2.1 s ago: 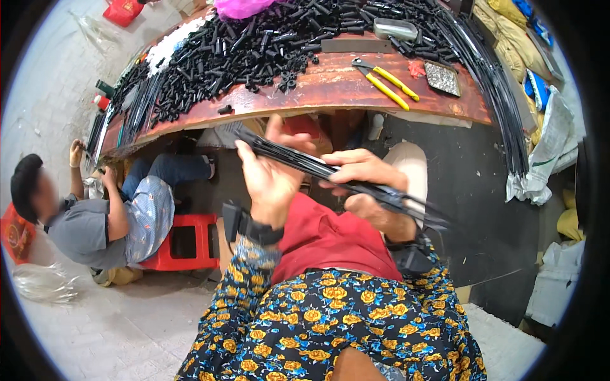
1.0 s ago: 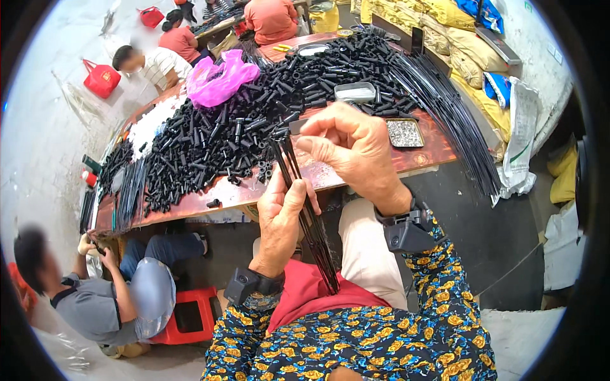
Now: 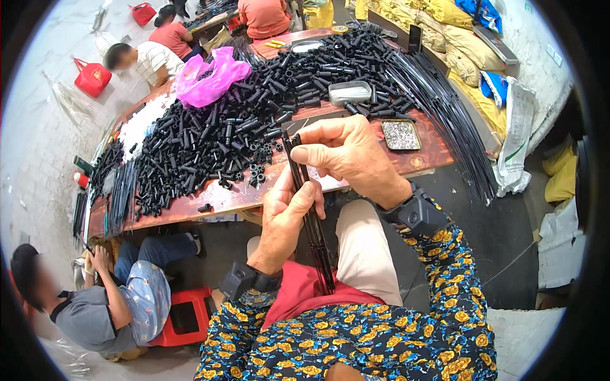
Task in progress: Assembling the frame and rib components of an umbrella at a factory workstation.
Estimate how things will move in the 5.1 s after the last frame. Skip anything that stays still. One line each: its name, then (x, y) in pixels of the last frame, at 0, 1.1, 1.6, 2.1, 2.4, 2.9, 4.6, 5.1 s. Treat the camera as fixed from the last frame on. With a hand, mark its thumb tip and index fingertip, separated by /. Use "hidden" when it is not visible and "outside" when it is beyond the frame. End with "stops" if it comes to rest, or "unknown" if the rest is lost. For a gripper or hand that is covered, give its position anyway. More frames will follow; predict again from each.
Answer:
bundle of black umbrella ribs: (311, 214) (297, 227) (297, 224) (311, 207) (318, 204) (320, 205) (299, 224) (298, 222)
black plastic notch cap: (206, 208) (206, 208) (206, 208) (205, 206) (213, 198) (229, 184) (248, 127) (254, 133)
left hand: (309, 180)/(317, 170) (245, 149)/(258, 148) (259, 156)/(265, 139) (206, 208)/(199, 203) (213, 188)/(212, 186) (232, 188)/(228, 182) (231, 121)/(238, 120) (238, 129)/(246, 126)
right hand: (296, 154)/(293, 150) (272, 161)/(274, 171) (271, 155)/(263, 153) (304, 125)/(296, 130) (314, 124)/(306, 129) (318, 129)/(305, 126) (260, 157)/(255, 160) (257, 155)/(265, 165)

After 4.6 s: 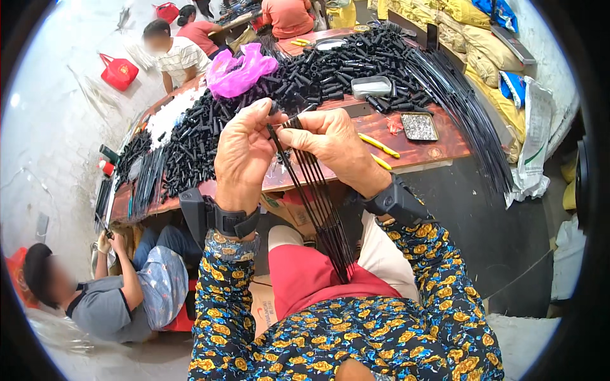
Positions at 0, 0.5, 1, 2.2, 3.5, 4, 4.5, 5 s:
black plastic notch cap: (274, 108) (279, 114) (279, 115) (288, 121) (279, 138) (296, 117) (298, 121) (315, 120)
left hand: (258, 104)/(264, 103) (265, 111)/(272, 109) (262, 113)/(271, 108) (278, 126)/(284, 111) (261, 143)/(288, 128) (271, 132)/(273, 120) (295, 130)/(298, 128) (318, 123)/(328, 107)
right hand: (284, 135)/(279, 139) (281, 134)/(289, 144) (280, 135)/(297, 145) (293, 131)/(294, 141) (286, 147)/(292, 161) (297, 140)/(303, 145) (304, 136)/(305, 145) (323, 140)/(318, 151)

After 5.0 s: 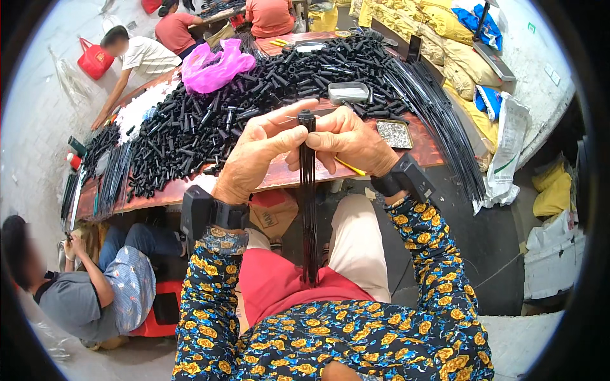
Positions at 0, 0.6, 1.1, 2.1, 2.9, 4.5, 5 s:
bundle of black umbrella ribs: (309, 200) (289, 162) (288, 229) (293, 231) (280, 241) (280, 240) (284, 247)
black plastic notch cap: (306, 118) (270, 102) (280, 201) (274, 196) (250, 219) (260, 213) (263, 219)
yellow-handled cutting pliers: (349, 166) (349, 166) (349, 166) (349, 166) (334, 148) (302, 201) (311, 209)
left hand: (303, 123)/(313, 107) (288, 114)/(276, 99) (266, 201)/(297, 210) (257, 194)/(284, 206) (233, 219)/(264, 229) (241, 205)/(280, 198) (292, 231)/(287, 202)
right hand: (308, 140)/(300, 152) (277, 181)/(276, 174) (294, 242)/(293, 238) (297, 191)/(298, 188) (321, 167)/(330, 149) (306, 199)/(300, 183) (319, 219)/(309, 196)

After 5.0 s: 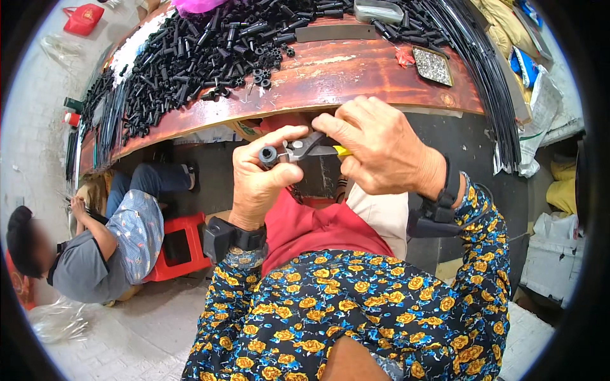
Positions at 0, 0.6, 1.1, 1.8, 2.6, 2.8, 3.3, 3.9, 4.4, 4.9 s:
bundle of black umbrella ribs: (294, 192) (307, 198) (314, 197) (303, 183) (303, 186) (299, 169) (319, 157) (331, 158) (336, 166) (342, 175)
black plastic notch cap: (268, 154) (284, 165) (290, 162) (278, 141) (278, 138) (269, 135) (265, 128) (295, 121) (303, 124) (322, 125)
yellow-handled cutting pliers: (332, 145) (350, 191) (359, 186) (339, 152) (338, 144) (375, 131) (430, 54) (434, 54) (428, 51) (426, 76)
left hand: (304, 173)/(300, 132) (307, 189)/(317, 145) (316, 189)/(321, 142) (239, 120)/(313, 128) (240, 120)/(306, 118) (232, 122)/(298, 111) (239, 136)/(283, 127) (282, 127)/(311, 128) (286, 129)/(318, 135) (316, 131)/(337, 128)
right hand: (341, 156)/(329, 126) (353, 230)/(332, 220) (375, 233)/(353, 219) (350, 172)/(334, 132) (337, 145)/(351, 136) (375, 132)/(382, 123) (437, 66)/(436, 63) (439, 66)/(435, 61) (434, 61)/(432, 57) (406, 82)/(401, 72)

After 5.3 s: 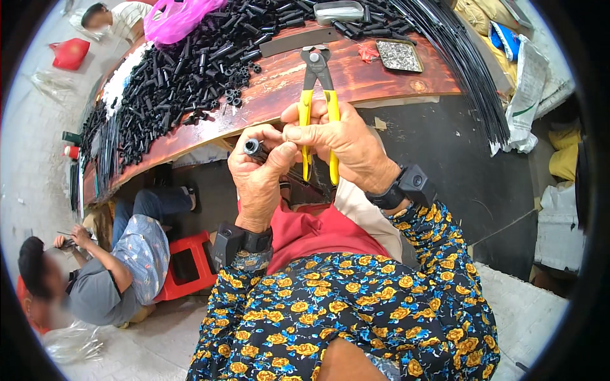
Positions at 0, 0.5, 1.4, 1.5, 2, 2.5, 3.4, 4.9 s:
bundle of black umbrella ribs: (294, 177) (299, 177) (300, 183) (301, 183) (301, 183) (299, 183) (298, 183) (279, 196)
black plastic notch cap: (252, 147) (254, 141) (272, 140) (273, 140) (272, 139) (275, 137) (274, 137) (251, 160)
yellow-handled cutting pliers: (319, 105) (323, 104) (323, 121) (324, 119) (323, 115) (325, 115) (325, 114) (312, 153)
left hand: (292, 147)/(278, 137) (292, 146)/(279, 133) (239, 134)/(287, 113) (243, 133)/(290, 115) (240, 128)/(290, 108) (245, 129)/(292, 112) (246, 127)/(293, 110) (224, 145)/(279, 139)
right hand: (293, 131)/(287, 120) (298, 143)/(292, 128) (288, 136)/(283, 121) (291, 133)/(285, 120) (288, 132)/(281, 122) (290, 131)/(283, 117) (291, 129)/(287, 118) (321, 162)/(315, 143)

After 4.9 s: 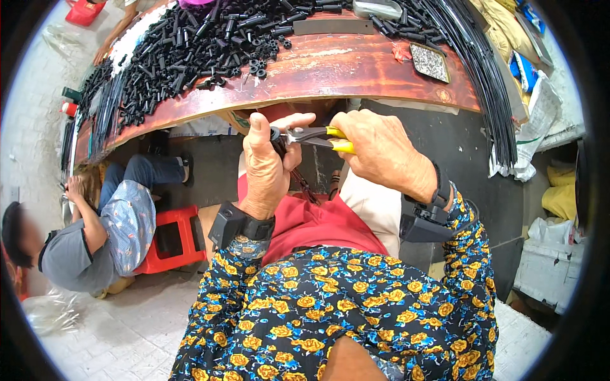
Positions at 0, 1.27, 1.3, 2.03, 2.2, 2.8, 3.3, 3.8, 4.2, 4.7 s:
bundle of black umbrella ribs: (298, 178) (283, 188) (284, 190) (242, 171) (162, 175) (188, 263) hidden hidden hidden hidden
black plastic notch cap: (274, 134) (257, 147) (257, 148) (174, 139) (66, 198) hidden hidden hidden hidden hidden
yellow-handled cutting pliers: (337, 139) (326, 146) (325, 146) (324, 111) (370, 83) (356, 57) (386, 64) stops
left hand: (250, 113)/(307, 118) (226, 131)/(287, 125) (227, 132)/(288, 126) (134, 148)/(192, 102) (47, 208)/(65, 162) (147, 216)/(167, 217) (202, 212)/(196, 216) (164, 164)/(167, 159) (319, 163)/(322, 162) (305, 161)/(308, 162)
right hand: (344, 150)/(341, 130) (338, 151)/(336, 135) (338, 150)/(338, 137) (334, 126)/(341, 107) (368, 98)/(377, 78) (359, 83)/(360, 74) (398, 133)/(399, 126) (481, 84)/(493, 84) (482, 80)/(483, 80) (491, 65)/(491, 67)

